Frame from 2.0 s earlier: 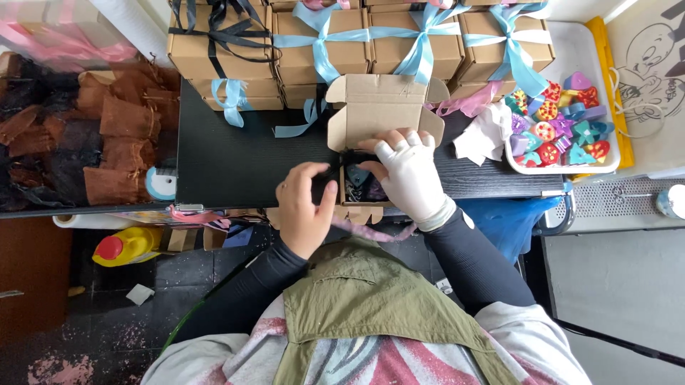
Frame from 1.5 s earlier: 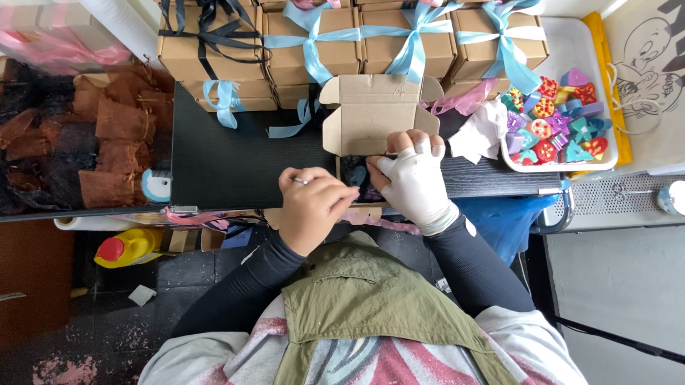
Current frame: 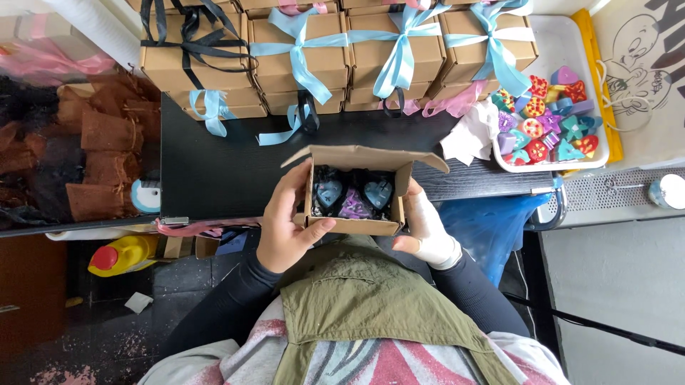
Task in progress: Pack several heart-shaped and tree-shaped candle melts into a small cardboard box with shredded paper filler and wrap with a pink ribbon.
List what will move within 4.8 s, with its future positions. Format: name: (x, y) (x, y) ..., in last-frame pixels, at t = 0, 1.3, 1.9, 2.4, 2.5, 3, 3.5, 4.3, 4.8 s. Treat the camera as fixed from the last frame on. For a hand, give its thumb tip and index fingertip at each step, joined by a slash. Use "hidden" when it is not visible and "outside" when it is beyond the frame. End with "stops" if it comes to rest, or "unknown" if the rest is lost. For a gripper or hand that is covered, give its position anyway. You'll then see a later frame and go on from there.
small brown cardboard box: (356, 195) (365, 203) (365, 205) (362, 207) (364, 207) (363, 179) (370, 144) (361, 138) (361, 138)
pink satin ribbon: hidden hidden hidden hidden hidden hidden hidden (267, 219) (198, 221)
left hand: (335, 224)/(309, 163) (346, 229)/(310, 158) (340, 223)/(314, 162) (337, 220)/(327, 202) (340, 226)/(327, 218) (344, 213)/(353, 204) (271, 208)/(266, 207) (206, 220)/(209, 217) (139, 204)/(146, 207)
right hand: (398, 250)/(392, 168) (393, 222)/(424, 159) (398, 225)/(421, 165) (402, 222)/(409, 194) (404, 227)/(410, 209) (383, 210)/(373, 188) (367, 171)/(371, 147) (355, 160)/(359, 140) (355, 165)/(358, 143)

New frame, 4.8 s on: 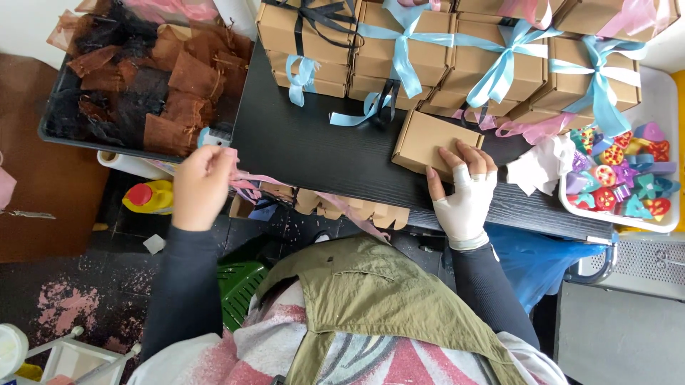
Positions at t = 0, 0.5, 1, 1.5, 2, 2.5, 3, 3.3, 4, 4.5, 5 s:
small brown cardboard box: (437, 147) (437, 147) (437, 147) (437, 147) (437, 147) (437, 147) (437, 147) (437, 147) (437, 147) (437, 149) (438, 161)
pink satin ribbon: (268, 180) (232, 183) (230, 181) (210, 179) (335, 216) (403, 230) (431, 231) (435, 232) (404, 208) (380, 198) (398, 225)
left hand: (225, 149)/(227, 154) (239, 189)/(230, 213) (225, 177)/(217, 175) (193, 166)/(185, 172) (308, 229)/(306, 234) (387, 221)/(390, 222) (397, 224)/(398, 215) (376, 223)/(402, 217) (342, 190)/(355, 197) (348, 218)/(381, 185) (381, 215)/(398, 217)
right hand: (430, 170)/(442, 151) (430, 169)/(443, 149) (428, 169)/(439, 149) (428, 169)/(440, 149) (410, 205)/(414, 188) (427, 240)/(420, 229) (469, 241)/(475, 241) (490, 232)/(502, 244) (501, 240)/(513, 247) (454, 171)/(483, 130) (445, 194)/(487, 142)

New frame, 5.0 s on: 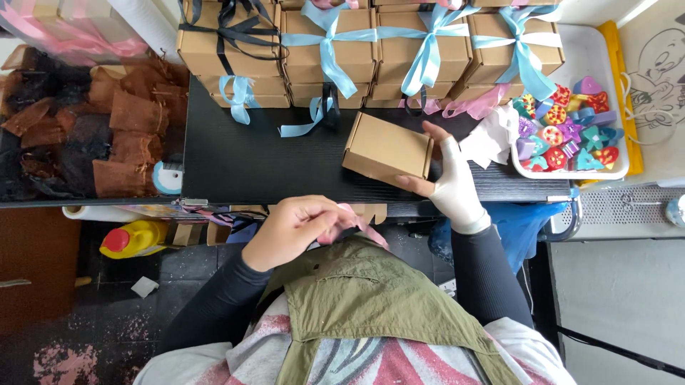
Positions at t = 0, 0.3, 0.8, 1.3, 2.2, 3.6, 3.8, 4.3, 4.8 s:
small brown cardboard box: (389, 150) (377, 168) (360, 219) (352, 201) (362, 187) (362, 187) (362, 187) (362, 187) (375, 178)
pink satin ribbon: (353, 222) (361, 228) (408, 235) (402, 192) (408, 186) (426, 180) (430, 181) (423, 185) (396, 178)
left hand: (335, 217)/(351, 215) (349, 212)/(368, 195) (334, 187)/(362, 183) (341, 174)/(342, 166) (339, 194)/(326, 125) (379, 236)/(404, 162) (378, 236)/(405, 165) (381, 234)/(403, 169) (409, 187)/(410, 151)
right hand: (397, 181)/(426, 123) (387, 213)/(420, 154) (460, 212)/(400, 173) (425, 186)/(427, 208) (442, 179)/(457, 150) (479, 162)/(462, 157) (491, 164)/(470, 163) (498, 194)/(514, 154) (343, 244)/(320, 227)

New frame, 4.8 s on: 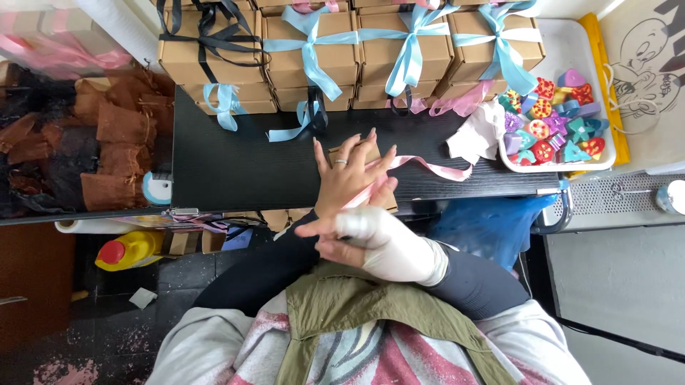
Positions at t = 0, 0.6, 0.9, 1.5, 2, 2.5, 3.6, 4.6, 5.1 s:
small brown cardboard box: (362, 180) (360, 180) (360, 181) (362, 186) (366, 190) (381, 189) (394, 199) (452, 156) (386, 189)
pink satin ribbon: (380, 179) (376, 195) (375, 194) (368, 181) (367, 187) (372, 192) (387, 202) (429, 167) (379, 201)
left hand: (396, 187)/(394, 151) (386, 181)/(378, 130) (387, 188)/(379, 134) (380, 182)/(372, 126) (365, 182)/(381, 134) (357, 189)/(368, 156) (337, 183)/(343, 158) (387, 232)/(394, 231) (316, 174)/(339, 161)
right hand: (327, 248)/(303, 232) (381, 149)/(385, 123) (380, 163)/(383, 125) (409, 154)/(402, 136) (386, 190)/(399, 187) (415, 194)/(423, 183) (428, 209)/(435, 229) (453, 196)/(414, 194) (420, 206)/(414, 213)

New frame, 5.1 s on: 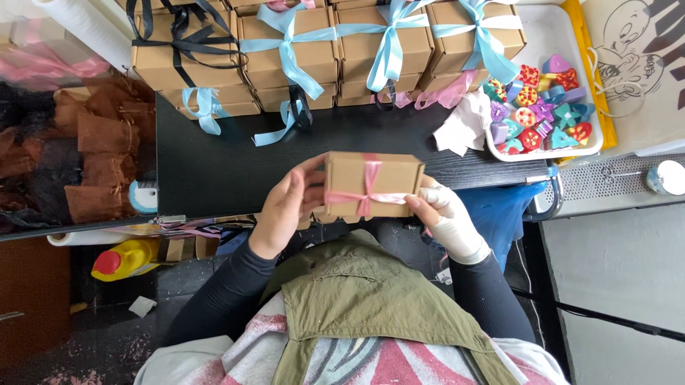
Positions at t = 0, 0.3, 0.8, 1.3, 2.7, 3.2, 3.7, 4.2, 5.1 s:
small brown cardboard box: (372, 185) (351, 187) (346, 169) (352, 174) (358, 173) (362, 180) (358, 186) (355, 169) (352, 167)
pink satin ribbon: (366, 198) (350, 199) (345, 170) (352, 174) (354, 174) (358, 181) (358, 173) (357, 160) (355, 165)
left hand: (301, 174)/(325, 159) (339, 197)/(323, 167) (336, 166)/(299, 122) (347, 180)/(332, 166) (358, 184)/(347, 171) (354, 186)/(349, 172) (366, 170)/(349, 173) (362, 172)/(351, 174) (355, 173)/(349, 169)
right hand: (408, 200)/(403, 208) (388, 198)/(403, 206) (387, 161)/(387, 175) (394, 156)/(385, 175) (396, 174)/(387, 189) (371, 148)/(381, 161) (366, 175)/(385, 171) (365, 185)/(365, 167) (394, 177)/(393, 180)

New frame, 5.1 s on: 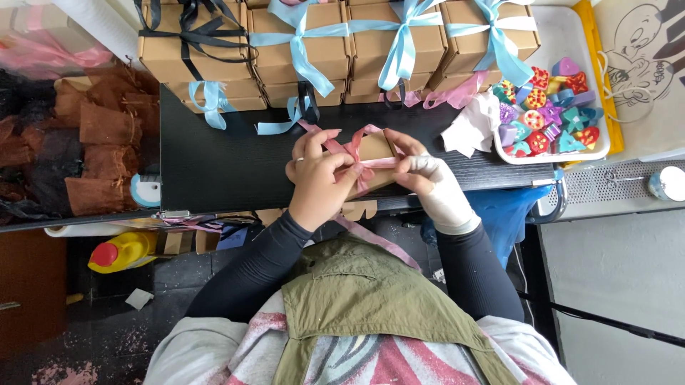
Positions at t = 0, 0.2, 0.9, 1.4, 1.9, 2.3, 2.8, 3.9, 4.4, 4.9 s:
small brown cardboard box: (356, 166) (358, 166) (360, 167) (363, 161) (358, 165) (358, 162) (354, 176) (351, 179) (352, 182) (355, 184)
pink satin ribbon: (360, 165) (361, 166) (362, 165) (362, 158) (355, 160) (353, 160) (350, 171) (345, 173) stops
left hand: (359, 172)/(353, 168) (362, 171)/(355, 169) (361, 170)/(355, 169) (370, 178)/(356, 153) (336, 161)/(315, 158) (340, 177)/(322, 181) (319, 170)/(304, 176) (341, 237)/(333, 233) (333, 183)/(314, 189) (303, 189)/(300, 210)
right hand: (399, 178)/(399, 181) (371, 193)/(379, 169) (378, 221)/(391, 182) (389, 183)/(398, 148) (398, 178)/(404, 178) (363, 159)/(386, 154) (382, 172)/(415, 186) (374, 196)/(370, 191) (372, 198)/(362, 184) (378, 198)/(363, 182)

